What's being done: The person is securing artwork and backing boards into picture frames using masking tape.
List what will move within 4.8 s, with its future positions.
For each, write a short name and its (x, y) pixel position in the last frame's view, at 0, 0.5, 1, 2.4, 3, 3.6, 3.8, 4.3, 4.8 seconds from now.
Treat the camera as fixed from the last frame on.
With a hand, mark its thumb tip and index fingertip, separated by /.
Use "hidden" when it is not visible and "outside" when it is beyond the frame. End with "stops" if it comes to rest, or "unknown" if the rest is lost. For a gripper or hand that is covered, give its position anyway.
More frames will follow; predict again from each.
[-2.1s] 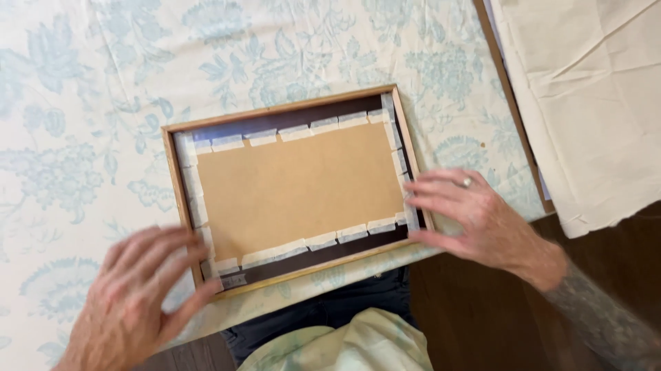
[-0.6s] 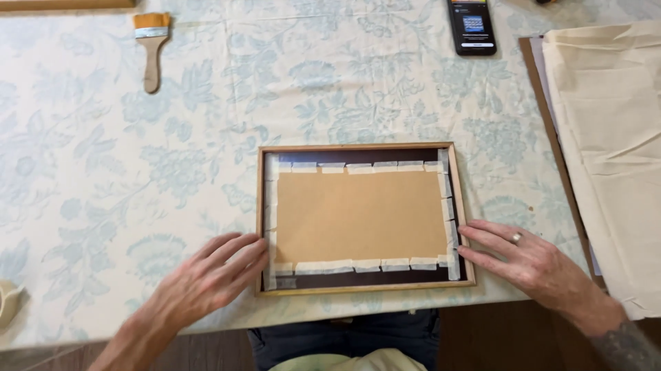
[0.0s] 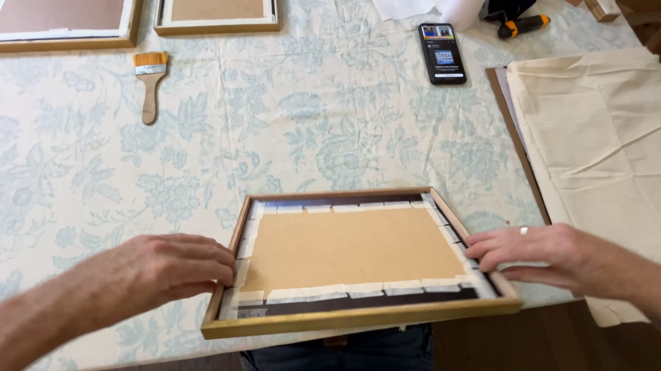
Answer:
gold picture frame with taped backing: (351, 253) (352, 159) (338, 125) (333, 141) (319, 139) (324, 136) (329, 132) (326, 133) (326, 138)
left hand: (213, 301)/(237, 284) (225, 174)/(223, 175) (226, 125)/(241, 122) (211, 116)/(235, 136) (198, 114)/(238, 132) (210, 117)/(243, 133) (210, 112)/(242, 129) (205, 117)/(237, 123) (205, 123)/(234, 140)
right hand: (506, 281)/(478, 271) (499, 146)/(472, 126) (443, 102)/(413, 108) (467, 145)/(415, 123) (426, 127)/(395, 123) (431, 124)/(397, 116) (435, 130)/(400, 117) (442, 138)/(408, 123) (448, 154)/(402, 142)

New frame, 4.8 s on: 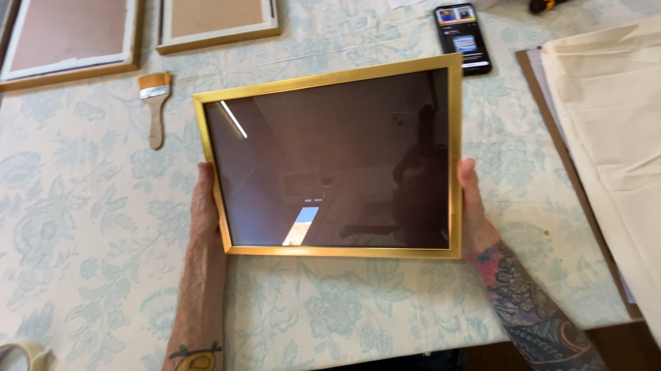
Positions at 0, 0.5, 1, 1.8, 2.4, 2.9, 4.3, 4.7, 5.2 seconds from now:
gold picture frame with taped backing: (330, 162) (330, 159) (349, 160) (311, 169) (286, 197) (297, 204) (336, 273) (343, 265) (337, 262)
left hand: (202, 159)/(235, 172) (204, 154)/(235, 170) (208, 165)/(239, 153) (181, 163)/(213, 173) (161, 189)/(186, 198) (115, 211)/(149, 209) (221, 314)/(232, 318) (240, 307)/(246, 309) (238, 310)/(247, 303)
right hand: (468, 173)/(415, 159) (458, 153)/(417, 142) (461, 148)/(413, 132) (434, 149)/(412, 159) (403, 193)/(401, 231) (439, 185)/(419, 194) (462, 261)/(428, 260) (453, 255)/(440, 258) (458, 242)/(440, 248)

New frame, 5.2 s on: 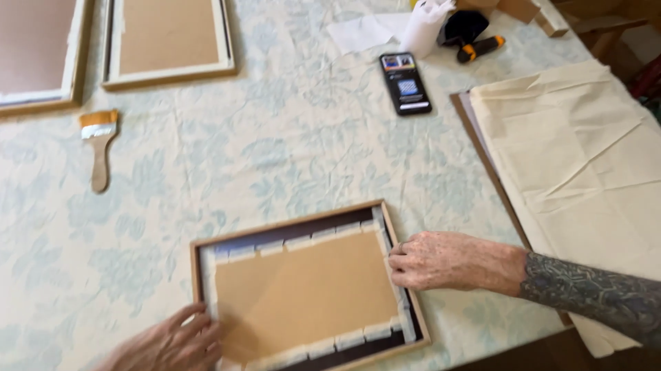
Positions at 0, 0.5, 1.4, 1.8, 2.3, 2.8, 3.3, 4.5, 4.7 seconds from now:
roll of masking tape: hidden hidden outside (198, 290) (253, 245) (226, 249) (285, 250) (288, 243) (287, 243)
left hand: (203, 357)/(213, 349) (192, 307)/(193, 279) outside (198, 323)/(170, 260) (204, 276)/(202, 242) (205, 250)/(200, 246) (202, 260)/(202, 246) (199, 256)/(203, 239) (195, 256)/(203, 239)
right hand: (420, 265)/(405, 272) (403, 165)/(396, 163) (342, 316)/(315, 301) (230, 339)/(207, 269) (254, 270)/(228, 237) (219, 271)/(193, 244) (246, 261)/(238, 228) (250, 249)/(272, 247) (250, 250)/(270, 246)

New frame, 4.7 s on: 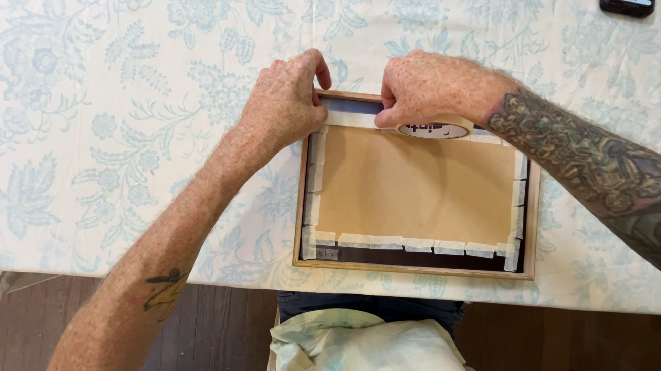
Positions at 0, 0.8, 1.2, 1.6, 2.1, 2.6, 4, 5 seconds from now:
roll of masking tape: (435, 126) (433, 125) (432, 126) (433, 128) (445, 131) (612, 143) (598, 157) (598, 153)
left hand: (309, 108)/(323, 90) (312, 111)/(325, 95) (319, 115)/(321, 98) (347, 161)/(330, 109) (363, 173)/(338, 110) (357, 166)/(344, 116) stops
right hand: (381, 120)/(412, 123) (382, 121)/(403, 123) (383, 121)/(407, 125) (386, 120)/(409, 126) (398, 125)/(386, 125) (552, 141)/(528, 127) (531, 146)/(553, 152) (522, 147)/(554, 152)

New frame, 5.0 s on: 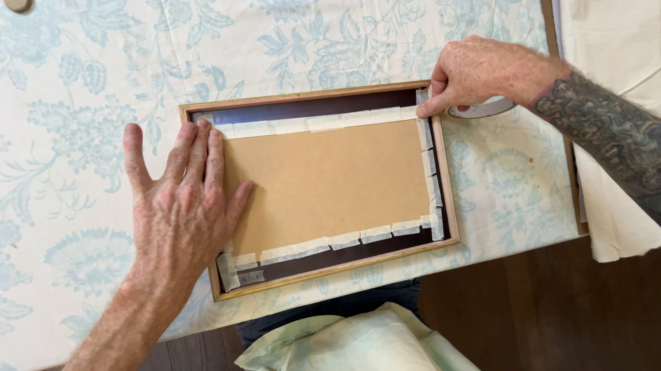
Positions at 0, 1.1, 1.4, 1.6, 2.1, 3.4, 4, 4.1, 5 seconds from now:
roll of masking tape: (481, 106) (466, 108) (467, 110) (474, 115) (466, 119) (535, 124) (502, 151) (503, 152) (509, 162)
left hand: (254, 178)/(214, 127) (426, 168)/(381, 110) (431, 162)/(409, 105) (431, 163)/(410, 104) (429, 162)/(412, 103) (438, 163)/(421, 101) (444, 167)/(420, 109) (425, 171)/(406, 117) (349, 176)/(323, 121)
right hand: (417, 116)/(446, 113) (416, 110)/(445, 106) (419, 109)/(450, 103) (418, 108)/(444, 110) (426, 106)/(424, 99) (504, 108)/(509, 105) (483, 130)/(488, 118) (471, 149)/(469, 133) (406, 162)/(406, 108)

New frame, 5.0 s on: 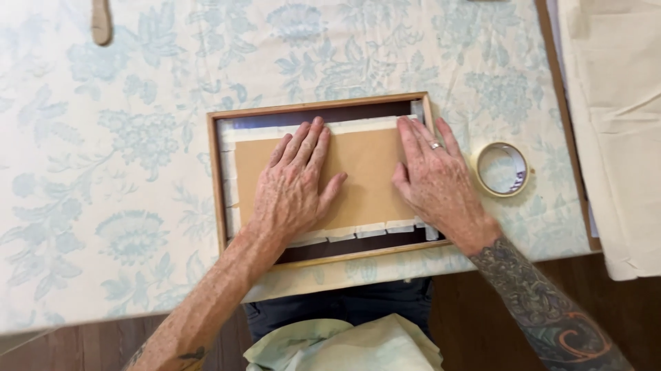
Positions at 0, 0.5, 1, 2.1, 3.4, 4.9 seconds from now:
gold picture frame with taped backing: (330, 180) (330, 180) (330, 180) (306, 192) (338, 189) (338, 189)
roll of masking tape: (501, 169) (501, 169) (501, 169) (501, 169) (386, 146) (434, 85)
left hand: (346, 177)/(326, 129) (284, 181)/(258, 141) (277, 181)/(264, 138) (217, 203)/(212, 162) (345, 152)/(343, 151) (268, 94)/(265, 83)
right hand: (399, 167)/(397, 119) (368, 167)/(360, 130) (367, 172)/(363, 130) (378, 97)/(374, 103) (395, 166)/(372, 136) (378, 83)/(401, 91)

